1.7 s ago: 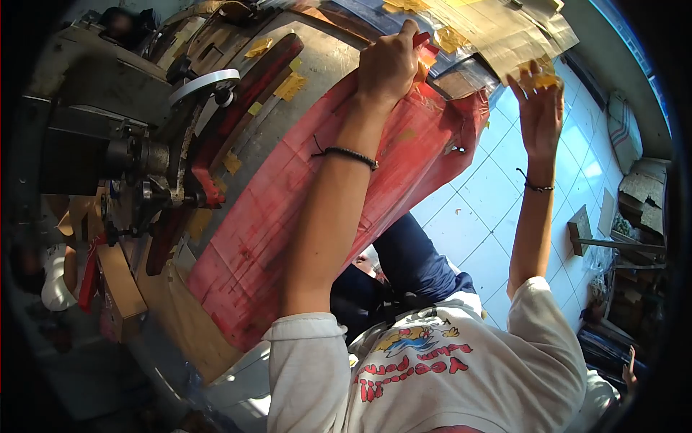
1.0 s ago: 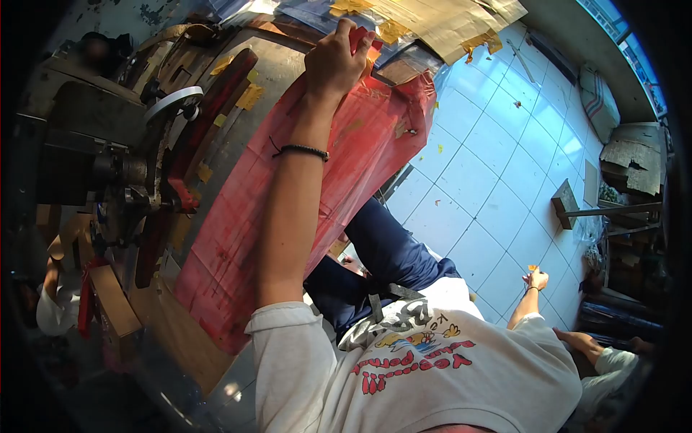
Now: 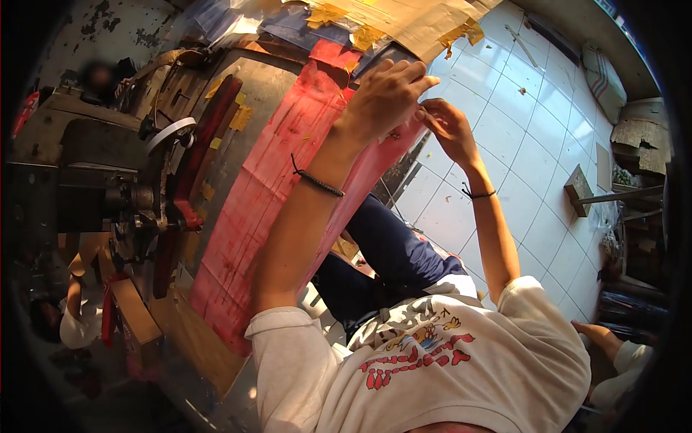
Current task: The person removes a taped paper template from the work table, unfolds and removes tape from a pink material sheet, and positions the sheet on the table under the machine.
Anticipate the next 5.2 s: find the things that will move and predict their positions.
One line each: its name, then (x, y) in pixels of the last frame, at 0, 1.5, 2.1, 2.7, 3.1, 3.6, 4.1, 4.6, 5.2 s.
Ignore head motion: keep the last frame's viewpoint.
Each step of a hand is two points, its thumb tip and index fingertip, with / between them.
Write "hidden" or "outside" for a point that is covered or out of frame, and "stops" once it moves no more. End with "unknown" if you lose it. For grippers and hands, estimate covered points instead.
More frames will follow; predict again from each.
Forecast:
pink material sheet: (290, 184) (297, 198) (293, 212) (297, 247) (381, 180) (267, 320) (291, 324) (297, 301) (280, 289)
yellow tape scrap: (419, 108) (517, 153) hidden hidden hidden hidden hidden hidden hidden
left hand: (418, 101)/(436, 81) (434, 104)/(426, 98) (442, 98)/(435, 90) (286, 340)/(226, 325) (413, 295)/(352, 286) (313, 280)/(327, 238) (301, 294)/(301, 258) (296, 316)/(292, 292) (321, 325)/(250, 330)
right hand: (420, 115)/(418, 107) (521, 159)/(527, 143) (539, 159)/(539, 147) (441, 127)/(424, 106) (578, 8)/outside (277, 412)/(271, 386) (392, 306)/(354, 291) (249, 207)/(231, 211) (219, 249)/(227, 245)

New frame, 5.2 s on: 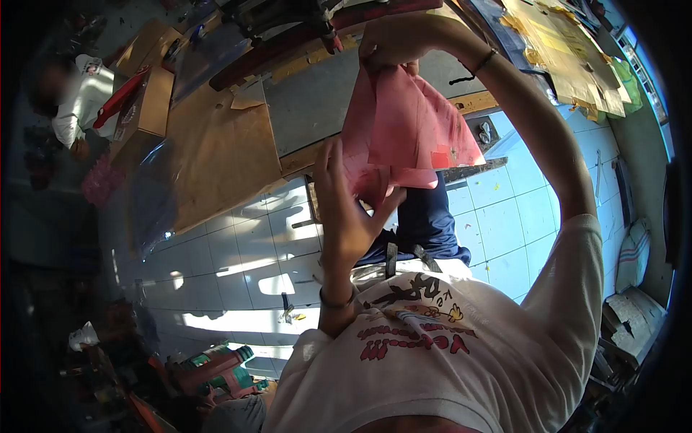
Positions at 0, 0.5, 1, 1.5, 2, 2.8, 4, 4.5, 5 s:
pink material sheet: (398, 130) (420, 131) (455, 70) (361, 98) (358, 111) (339, 109) (336, 95) (336, 95) (339, 88)
left hand: (395, 192)/(339, 141) (371, 124)/(366, 105) (303, 180)/(305, 170) (200, 147)/(200, 144) (221, 129)/(210, 131) (212, 119)/(214, 128) (205, 93)/(202, 96) (204, 90)/(206, 96) (208, 86)/(212, 90)
right hand: (376, 63)/(373, 71) (450, 63)/(447, 57) outside outside (464, 48)/(467, 37) (462, 40)/(466, 47) (443, 21)/(445, 27) (443, 16)/(443, 18) (451, 16)/(452, 19)

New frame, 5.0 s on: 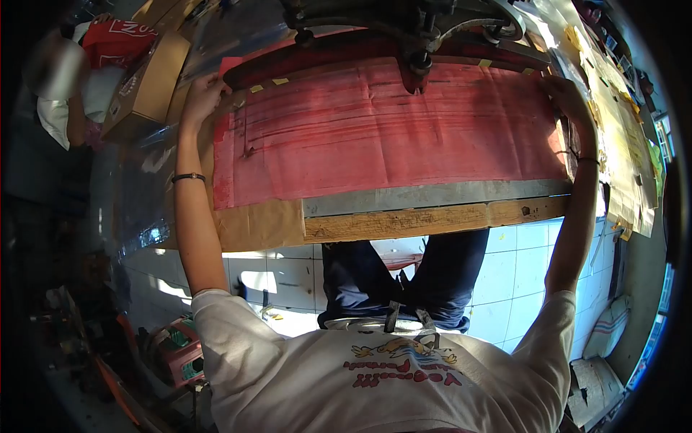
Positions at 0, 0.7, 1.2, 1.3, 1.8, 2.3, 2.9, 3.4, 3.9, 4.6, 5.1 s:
pink material sheet: (395, 128) (394, 123) (405, 127) (404, 130) (391, 149) (390, 150) (397, 151) (393, 155) stops
left hand: (226, 75)/(231, 80) (226, 76)/(229, 85) (240, 100)/(236, 107) (238, 111)/(233, 116) (229, 138)/(225, 141) (232, 141)/(227, 146) (232, 146)/(226, 148) (232, 160)/(227, 159) (233, 167)/(226, 163) (230, 105)/(223, 97) (235, 96)/(233, 92)
right hand: (542, 81)/(540, 83) (545, 81)/(542, 79) (547, 94)/(549, 103) (548, 103)/(550, 112) (549, 107)/(554, 121) (552, 118)/(554, 127) (548, 110)/(551, 120) (547, 98)/(546, 100) (552, 98)/(550, 103) (555, 91)/(556, 102) (550, 94)/(548, 95)

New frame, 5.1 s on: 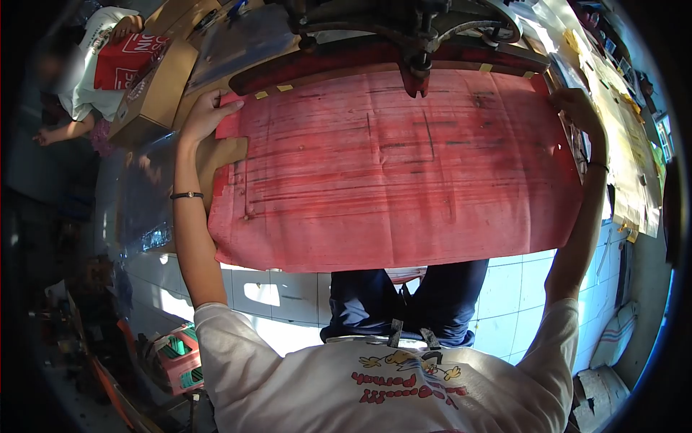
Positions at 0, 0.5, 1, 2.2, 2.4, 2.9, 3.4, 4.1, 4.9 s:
left hand: (242, 104)/(240, 100) (240, 101)/(235, 94) (235, 100)/(236, 92) (233, 103)/(235, 103) (231, 103)/(234, 103) (229, 100)/(233, 100) (228, 98)/(228, 91) (232, 101)/(234, 98) (230, 99)/(232, 101)
right hand: (553, 99)/(552, 101) (551, 101)/(551, 101) (551, 98)/(551, 100) (546, 89)/(546, 87) (546, 88)/(547, 87) (547, 88)/(544, 83) (547, 99)/(543, 93) (550, 102)/(543, 95) (560, 133)/(565, 135)

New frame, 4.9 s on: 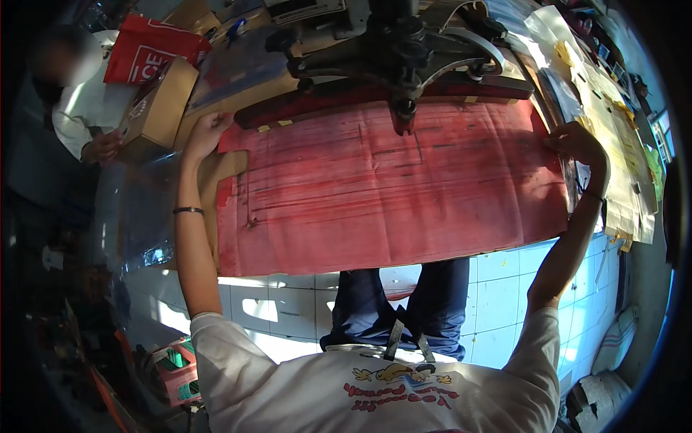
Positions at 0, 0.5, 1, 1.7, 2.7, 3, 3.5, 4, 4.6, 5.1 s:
right hand: (547, 142)/(552, 143) (549, 137)/(554, 147) (532, 101)/(532, 102) (533, 98)/(533, 97) (532, 101)/(538, 103) (532, 101)/(537, 102) (529, 98)/(536, 103) (531, 102)/(531, 97) (534, 104)/(533, 100) (535, 103)/(536, 102)

